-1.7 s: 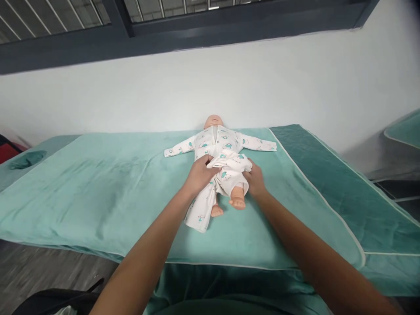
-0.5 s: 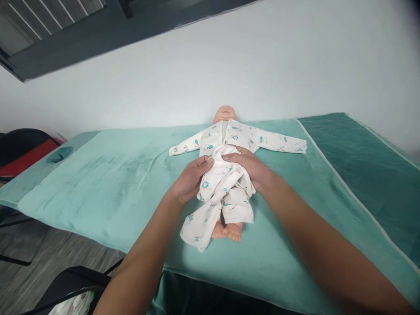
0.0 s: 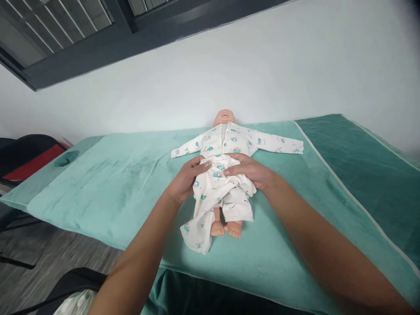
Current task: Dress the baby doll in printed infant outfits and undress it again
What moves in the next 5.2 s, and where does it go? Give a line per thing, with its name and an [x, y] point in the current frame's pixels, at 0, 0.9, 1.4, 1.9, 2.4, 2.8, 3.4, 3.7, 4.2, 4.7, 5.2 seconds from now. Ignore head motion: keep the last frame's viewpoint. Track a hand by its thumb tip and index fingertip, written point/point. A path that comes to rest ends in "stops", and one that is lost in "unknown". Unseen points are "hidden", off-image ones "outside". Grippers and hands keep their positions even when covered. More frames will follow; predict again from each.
white printed baby pants: [219, 194] [216, 197] [216, 196] [222, 194] [221, 205] [232, 224] [229, 232] [227, 231] [221, 217] [218, 202] [219, 195]
left hand: [211, 164]/[206, 170] [212, 160]/[219, 164] [206, 162]/[214, 161] [211, 169]/[217, 170] [207, 182]/[219, 183] [216, 225]/[220, 213] [208, 236]/[208, 243] [206, 228]/[206, 237] [194, 208]/[196, 209] [195, 181]/[197, 178] [196, 176]/[196, 173]
right hand: [223, 174]/[216, 163] [214, 172]/[209, 168] [207, 189]/[210, 187] [210, 167]/[206, 159] [209, 184]/[206, 180] [221, 206]/[217, 202] [215, 215]/[226, 209] [214, 211]/[226, 208] [213, 206]/[214, 200] [214, 192]/[209, 188] [216, 179]/[219, 180]

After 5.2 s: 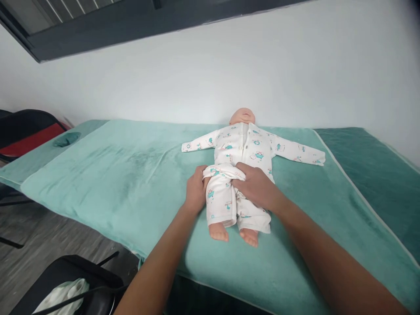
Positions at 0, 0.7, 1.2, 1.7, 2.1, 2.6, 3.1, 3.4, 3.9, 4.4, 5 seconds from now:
white printed baby shirt: [244, 147] [242, 148] [242, 145] [239, 151] [240, 155] [240, 156] [239, 155] [240, 159] [240, 159] [239, 156] [239, 153]
left hand: [210, 174]/[210, 171] [206, 168]/[210, 173] [232, 175]/[234, 156] [194, 142]/[197, 145] [182, 156]/[183, 164] [184, 163]/[184, 164] [204, 133]/[202, 137] [209, 130]/[206, 135] [202, 130]/[198, 133] [197, 142]/[192, 144] [184, 155]/[182, 157]
right hand: [235, 180]/[238, 182] [263, 153]/[264, 157] [247, 165]/[251, 168] [267, 148]/[270, 150] [320, 174]/[319, 167] [305, 187]/[303, 184] [279, 141]/[278, 135] [277, 134]/[278, 137] [285, 135]/[289, 140] [280, 142]/[270, 137] [269, 180]/[269, 184]

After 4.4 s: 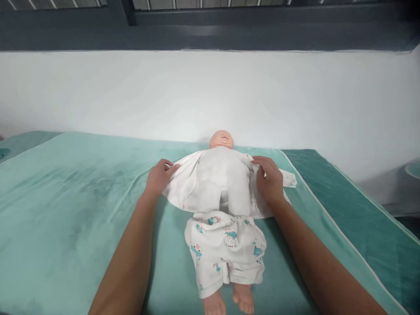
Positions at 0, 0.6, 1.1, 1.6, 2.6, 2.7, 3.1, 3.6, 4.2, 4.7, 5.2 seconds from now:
white printed baby pants: [226, 249] [226, 249] [226, 249] [226, 253] [223, 213] [223, 211] [220, 216] stops
left hand: [178, 166]/[172, 168] [163, 183]/[160, 185] [172, 186]/[172, 184] [207, 239]/[199, 232] [195, 170]/[191, 176] [195, 168]/[190, 174] [199, 176]/[196, 179] [200, 178]/[198, 169] [207, 182]/[208, 171] [203, 180]/[203, 170] [201, 182]/[203, 170]
right hand: [262, 169]/[252, 163] [255, 209]/[255, 212] [257, 213]/[259, 218] [252, 243]/[254, 235] [247, 166]/[252, 170] [245, 165]/[250, 169] [241, 170]/[242, 175] [245, 192]/[246, 182] [238, 186]/[244, 179] [243, 186]/[245, 180] [240, 181]/[245, 179]

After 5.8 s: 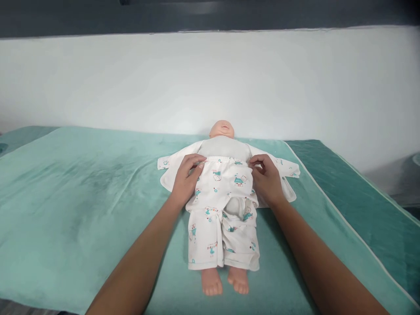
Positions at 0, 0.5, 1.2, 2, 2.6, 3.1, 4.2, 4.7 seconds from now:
left hand: [202, 165]/[207, 161] [207, 163]/[210, 159] [210, 151]/[203, 154] [203, 155]/[198, 160] [199, 168]/[203, 164] [203, 177]/[211, 168] [209, 169]/[212, 163] unknown
right hand: [251, 169]/[250, 163] [241, 170]/[243, 165] [232, 154]/[239, 156] [243, 155]/[246, 159] [243, 174]/[241, 169] [243, 170]/[235, 167] [237, 166]/[235, 166] [239, 165]/[238, 164]

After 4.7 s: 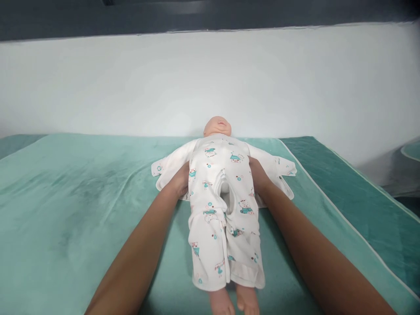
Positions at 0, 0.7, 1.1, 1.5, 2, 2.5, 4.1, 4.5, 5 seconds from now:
white printed baby pants: [224, 210] [224, 207] [225, 206] [223, 204] [220, 207] [218, 206] [221, 199] [222, 202] [223, 206]
right hand: [236, 166]/[234, 166] [241, 166]/[236, 166] [238, 162]/[235, 162] [238, 163]/[234, 160] [234, 149]/[231, 149] [225, 149]/[230, 150] [250, 195]/[241, 181] [237, 266]/[235, 256] [229, 276]/[222, 280]

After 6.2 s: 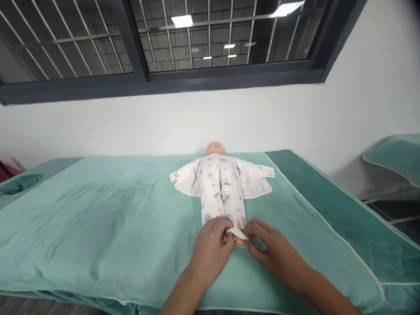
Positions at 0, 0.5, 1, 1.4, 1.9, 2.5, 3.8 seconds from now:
white printed baby pants: [222, 194] [222, 200] [220, 198] [221, 201] [223, 206] stops
left hand: [226, 235]/[233, 234] [200, 204]/[204, 200] [212, 192]/[213, 184] [208, 192]/[210, 190] [187, 186]/[185, 185] [183, 186]/[182, 191] [208, 159]/[212, 158]
right hand: [249, 240]/[248, 243] [253, 210]/[248, 211] [235, 196]/[227, 197] [238, 197]/[236, 201] [260, 177]/[265, 180] [227, 164]/[232, 170] [225, 151]/[226, 155]

